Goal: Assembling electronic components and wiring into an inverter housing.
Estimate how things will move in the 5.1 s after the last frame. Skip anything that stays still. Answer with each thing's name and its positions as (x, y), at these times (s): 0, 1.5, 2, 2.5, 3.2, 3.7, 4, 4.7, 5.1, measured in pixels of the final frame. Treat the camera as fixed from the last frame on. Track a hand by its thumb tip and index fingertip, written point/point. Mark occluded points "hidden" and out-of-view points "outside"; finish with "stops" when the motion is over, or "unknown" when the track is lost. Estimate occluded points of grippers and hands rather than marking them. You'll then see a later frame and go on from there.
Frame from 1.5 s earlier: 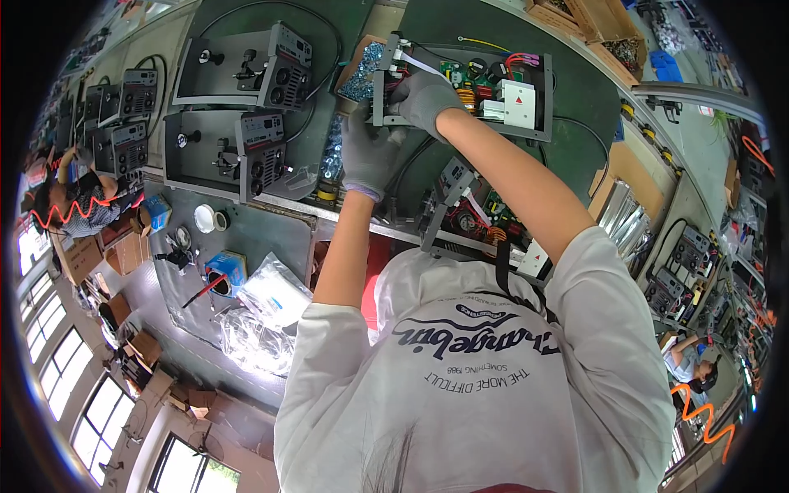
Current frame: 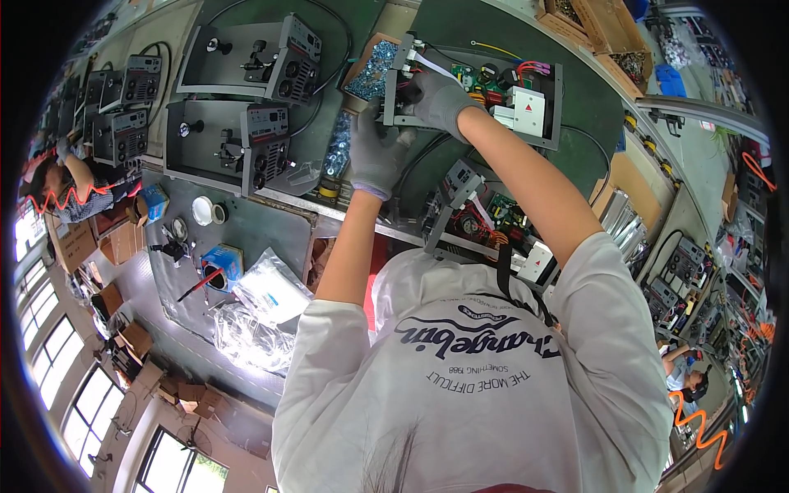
red pneumatic screwdriver: hidden hidden hidden hidden (545, 312) (617, 369) (612, 346) (610, 351) (608, 341)
left hand: (412, 133)/(376, 101) (374, 87)/(374, 79) (374, 76)/(374, 73) (337, 98)/(336, 106) (499, 250)/(507, 254) (519, 289)/(523, 286) (506, 292)/(498, 295) (503, 275)/(499, 284) (496, 244)/(488, 244)
right hand: (402, 107)/(402, 97) (421, 107)/(419, 101) (555, 175)/(545, 161) (514, 315)/(511, 314) (540, 308)/(551, 305) (638, 387)/(659, 360) (638, 366)/(662, 338) (631, 369)/(656, 336) (621, 353)/(645, 325)

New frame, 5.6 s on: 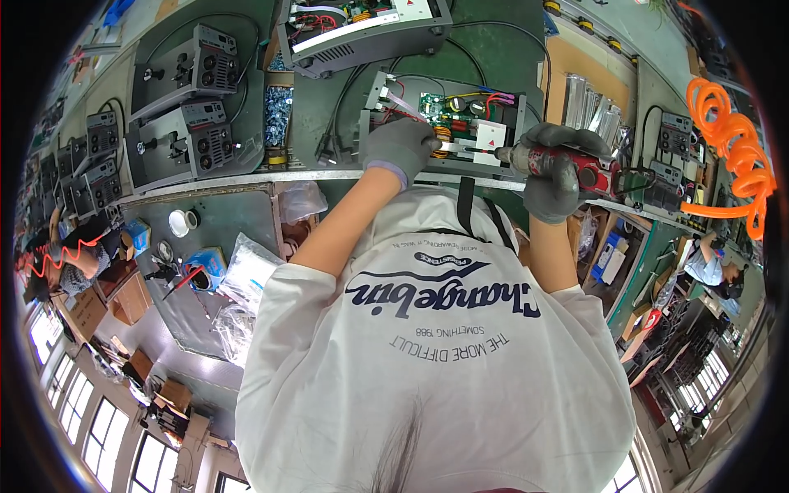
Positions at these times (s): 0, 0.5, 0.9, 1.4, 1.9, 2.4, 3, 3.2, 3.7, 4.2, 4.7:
red pneumatic screwdriver: (570, 168) (546, 175) (548, 181) (557, 182) (573, 168) (576, 181) (560, 180) (554, 175) (552, 164) (567, 137) (560, 92)
left hand: (437, 140)/(428, 139) (420, 122)/(424, 113) (431, 128)/(436, 125) (435, 129)/(441, 135) (435, 128)/(445, 143) (420, 136)/(434, 130) (426, 131)/(438, 139) (424, 130)/(436, 135) (429, 127)/(433, 120) (417, 111)/(432, 121) (402, 81)/(419, 96)
right hand: (563, 164)/(579, 131) (504, 164)/(519, 134) (500, 162)/(501, 147) (515, 170)/(548, 125) (585, 186)/(622, 131) (565, 179)/(593, 141) (516, 169)/(521, 149) (513, 165)/(525, 143) (518, 156)/(528, 129) (579, 151)/(608, 97) (589, 110)/(618, 53)

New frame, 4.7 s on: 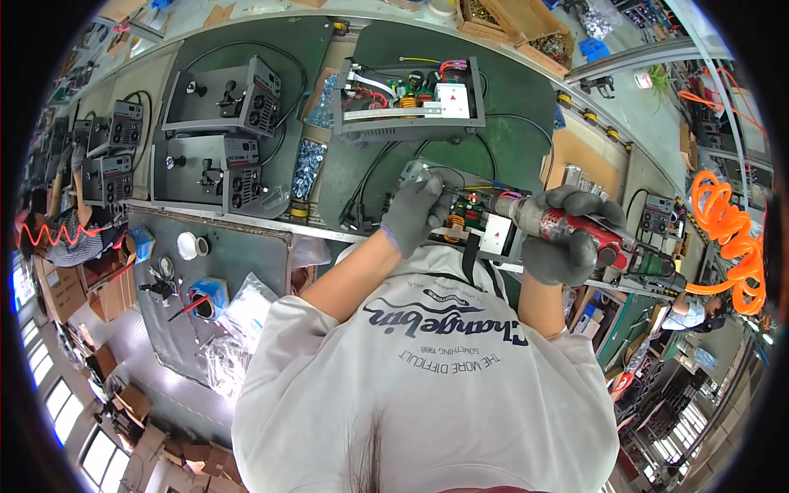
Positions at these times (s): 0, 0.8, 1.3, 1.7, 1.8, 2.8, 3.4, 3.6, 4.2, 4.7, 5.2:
red pneumatic screwdriver: (565, 228) (540, 119) (506, 88) (479, 71) (481, 70) (511, 63) (521, 98) (527, 101) (519, 88) (495, 70) (485, 59)
left hand: (435, 176)/(445, 191) (406, 115)/(405, 110) (413, 110)/(402, 107) (399, 95)/(399, 89) (393, 95)/(398, 87) (398, 123)/(407, 121) (402, 127)/(418, 133) (397, 121)/(419, 132) (396, 118)/(394, 107) stops
right hand: (582, 243)/(613, 199) (542, 115)/(564, 83) (486, 77)/(502, 49) (449, 67)/(457, 50) (448, 68)/(456, 51) (488, 56)/(504, 12) (535, 92)/(552, 47) (546, 87)/(559, 51) (500, 77)/(518, 52) (461, 65)/(471, 49) (453, 62)/(463, 40)

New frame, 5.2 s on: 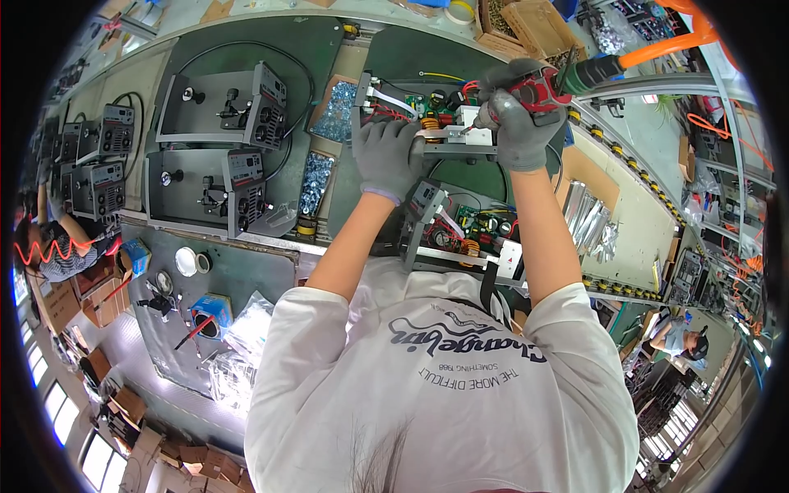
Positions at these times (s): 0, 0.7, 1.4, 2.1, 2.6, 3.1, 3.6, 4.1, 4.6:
red pneumatic screwdriver: (530, 95) (538, 203) (498, 278) (494, 264) (493, 264) (487, 261) (514, 255) (476, 136) (467, 132)
left hand: (419, 140)/(418, 125) (511, 235)/(504, 162) (468, 292)/(472, 253) (426, 279)/(398, 213) (429, 277)/(403, 217) (436, 277)/(404, 217) (425, 276)/(400, 215) (386, 189)/(338, 123) (396, 177)/(351, 123)
right hand: (496, 94)/(510, 71) (540, 217)/(541, 177) (508, 303)/(509, 283) (506, 284)/(508, 254) (506, 281)/(507, 248) (504, 273)/(496, 244) (529, 271)/(522, 239) (501, 155)/(490, 121) (493, 143)/(467, 108)

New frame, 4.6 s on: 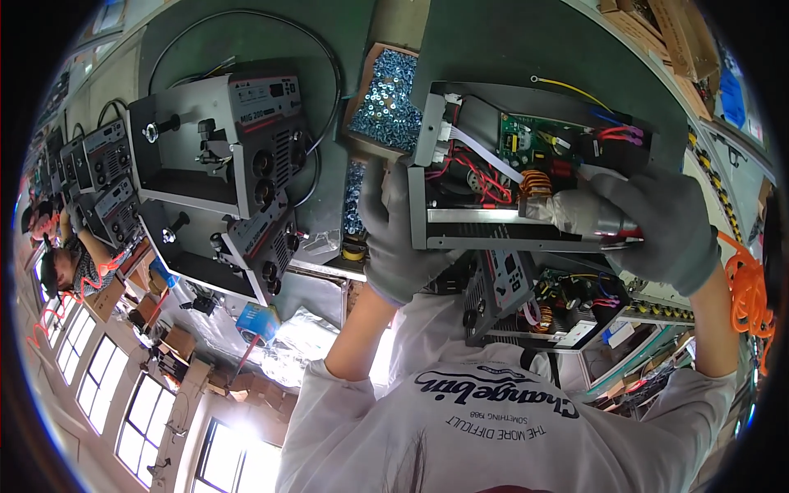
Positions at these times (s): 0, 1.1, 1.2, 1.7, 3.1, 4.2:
red pneumatic screwdriver: (589, 216) (568, 211) (570, 210) (663, 246) hidden hidden
left hand: (472, 239)/(406, 164) (470, 236)/(428, 172) (472, 235)/(424, 169) (399, 242)/(364, 205) (387, 202)/(373, 192) (431, 265)/(428, 227)
right hand: (618, 241)/(602, 181) (602, 234)/(573, 173) (603, 232)/(574, 173) (658, 287)/(681, 233) (539, 324)/(540, 324) (555, 331)/(558, 333)

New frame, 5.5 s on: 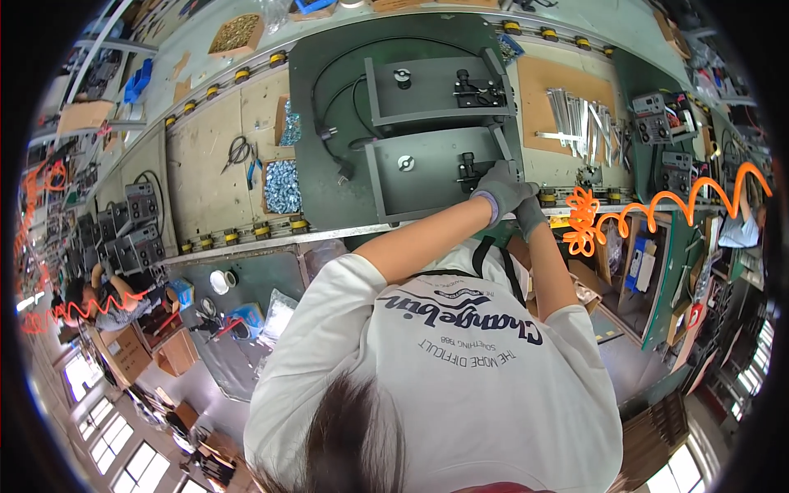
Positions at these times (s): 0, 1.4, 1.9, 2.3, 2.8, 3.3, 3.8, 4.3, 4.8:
open gray inverter housing: (438, 173) (405, 200) (405, 189) (403, 203) (402, 208) (412, 200) (390, 198) (390, 168) (386, 167)
open gray inverter housing: (438, 90) (410, 86) (488, 38) (387, 54) (397, 62) stops
black power cord with plug: (330, 68) (330, 68) (330, 68) (330, 68) (344, 108) (306, 102) (313, 95) stops
left hand: (523, 183)/(507, 173) (305, 194)/(323, 192) (320, 180)/(334, 179) (314, 202)/(332, 199) (319, 208)/(336, 204) (311, 194)/(319, 196) (314, 201)/(312, 187) (356, 162)/(341, 141) (368, 150)/(375, 152)
right hand: (509, 174)/(497, 173) (466, 105)/(472, 93) (487, 60)/(492, 61) (387, 89)/(389, 85) (336, 126)/(333, 129) (320, 92)/(307, 86) (431, 177)/(443, 173) (423, 155)/(434, 128) (416, 144)/(424, 118)

